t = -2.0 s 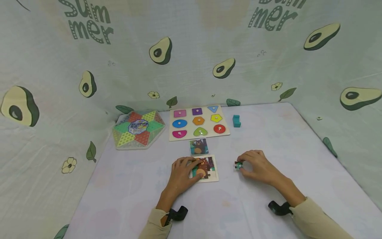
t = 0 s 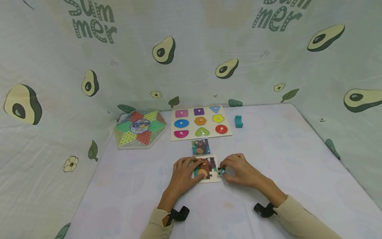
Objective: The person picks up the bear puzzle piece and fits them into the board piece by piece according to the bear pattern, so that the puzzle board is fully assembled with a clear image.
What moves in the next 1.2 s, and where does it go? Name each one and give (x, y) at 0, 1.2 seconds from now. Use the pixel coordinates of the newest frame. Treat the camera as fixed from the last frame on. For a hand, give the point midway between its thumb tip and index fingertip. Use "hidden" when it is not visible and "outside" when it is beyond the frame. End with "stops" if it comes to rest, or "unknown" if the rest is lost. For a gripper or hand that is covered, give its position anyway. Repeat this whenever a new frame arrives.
small teal and brown jigsaw piece: (221, 172) (214, 174)
right hand: (224, 174) (216, 177)

